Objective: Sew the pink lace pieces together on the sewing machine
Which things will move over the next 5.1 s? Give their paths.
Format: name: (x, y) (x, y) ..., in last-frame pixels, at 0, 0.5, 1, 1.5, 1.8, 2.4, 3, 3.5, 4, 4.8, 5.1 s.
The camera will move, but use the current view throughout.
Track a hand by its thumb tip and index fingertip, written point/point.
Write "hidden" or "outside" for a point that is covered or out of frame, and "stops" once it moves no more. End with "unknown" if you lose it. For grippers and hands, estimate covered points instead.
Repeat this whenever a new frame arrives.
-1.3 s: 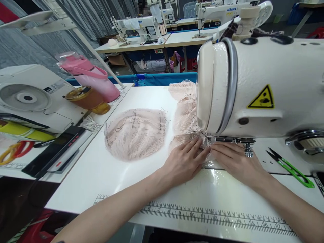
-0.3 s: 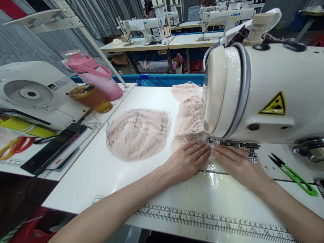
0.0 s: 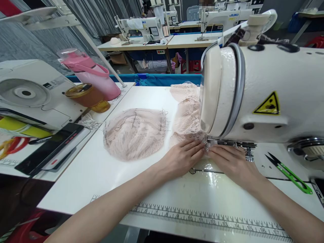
pink lace cup piece: (188, 141) (192, 147) (191, 146) (192, 145) (192, 146) (191, 145) (192, 142) (192, 143) (191, 142) (190, 138) (189, 138)
left hand: (199, 157)/(206, 150) (193, 161)/(197, 163) (200, 164)/(203, 159) (200, 169)/(209, 151) (198, 169)/(209, 150) (203, 168)/(210, 148) (202, 166)/(212, 149) (203, 166)/(212, 155) (199, 161)/(206, 150) (204, 160)/(209, 148) (204, 159)/(209, 148)
right hand: (222, 157)/(209, 154) (210, 167)/(207, 166) (209, 171)/(203, 174) (207, 171)/(204, 173) (207, 170)/(203, 173) (217, 166)/(210, 169) (225, 157)/(218, 160) (221, 158)/(215, 160) (218, 161)/(209, 163) unknown

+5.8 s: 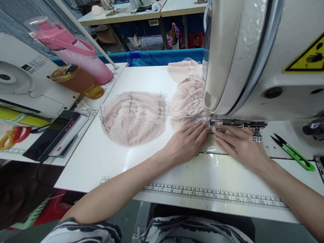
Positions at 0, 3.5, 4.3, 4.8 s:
pink lace cup piece: (190, 119) (189, 107) stops
pink lace cup piece: (133, 118) (132, 117) (89, 113) (47, 129)
left hand: (206, 142)/(209, 129) (148, 123)/(151, 127) (37, 101)/(51, 103) outside
right hand: (219, 139)/(214, 133) (224, 134)/(223, 130) unknown

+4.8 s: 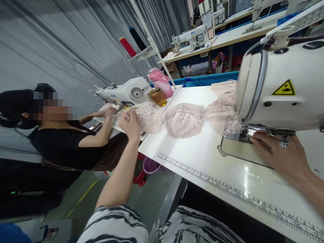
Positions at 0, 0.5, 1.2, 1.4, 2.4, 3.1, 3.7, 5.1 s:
pink lace cup piece: (147, 117) (198, 167) (226, 157) (226, 154) (225, 153) (225, 151) (225, 140) (226, 131)
left hand: (134, 108)/(134, 109) (219, 139)/(210, 148) (244, 160)/(245, 141) (242, 155)/(244, 138) (242, 153)/(244, 137) (243, 153)/(244, 136) (221, 172)/(223, 169) (233, 147)/(232, 151)
right hand: (252, 139)/(254, 137) (255, 137)/(253, 135) (257, 146)/(243, 138) (256, 143)/(246, 137) (252, 144)/(243, 135) (259, 144)/(248, 133) (252, 158)/(244, 158) unknown

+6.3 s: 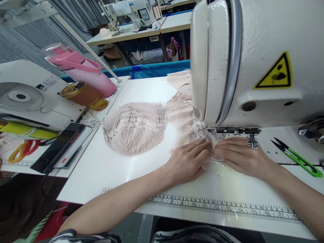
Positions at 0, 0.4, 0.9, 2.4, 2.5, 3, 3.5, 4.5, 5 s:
pink lace cup piece: (194, 135) (194, 133) (190, 132) (190, 131) stops
left hand: (205, 161)/(211, 153) (208, 157)/(214, 150) (200, 157)/(204, 153) (203, 154)/(212, 141) (203, 154)/(212, 141) (203, 152)/(207, 146) (201, 149)/(205, 148) (199, 151)/(207, 137) (204, 152)/(209, 138)
right hand: (222, 153)/(214, 154) (225, 149)/(216, 149) (217, 155)/(206, 155) (222, 144)/(212, 141) (222, 143)/(212, 140) (224, 145)/(211, 140) (212, 147)/(207, 143) (215, 149)/(206, 150) (218, 145)/(210, 146)

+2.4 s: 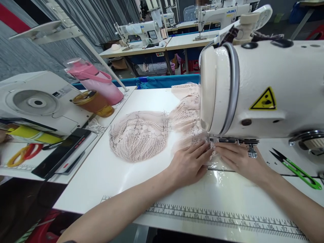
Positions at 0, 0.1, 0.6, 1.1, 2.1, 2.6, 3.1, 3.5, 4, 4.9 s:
left hand: (205, 163)/(214, 150) (206, 163)/(214, 150) (206, 160)/(209, 155) (204, 158)/(207, 157) (202, 160)/(209, 146) (206, 161)/(211, 147) (209, 161)/(214, 148) (209, 161)/(211, 156) (202, 156)/(207, 151) (203, 161)/(210, 149)
right hand: (224, 153)/(214, 150) (224, 152)/(215, 149) (225, 154)/(213, 149) (214, 156)/(209, 152) (217, 158)/(209, 159) (220, 154)/(212, 155) (222, 152)/(215, 149) (223, 151)/(215, 149) (213, 157)/(209, 154) (219, 160)/(208, 161)

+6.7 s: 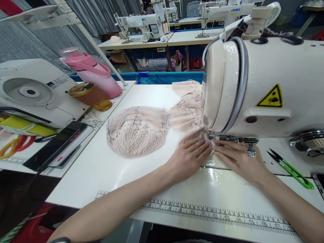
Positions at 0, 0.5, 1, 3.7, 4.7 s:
pink lace cup piece: (194, 136) (192, 135) (191, 133) (192, 128) (192, 128)
pink lace cup piece: (137, 132) (137, 132) (137, 132) (174, 182) (201, 176)
left hand: (206, 157)/(213, 148) (202, 155)/(209, 145) (205, 155)/(207, 142) (186, 189)/(191, 190) (207, 165)/(214, 150)
right hand: (219, 153)/(214, 148) (215, 158)/(210, 148) (212, 157)/(210, 143) (222, 148)/(223, 137) (228, 154)/(216, 155)

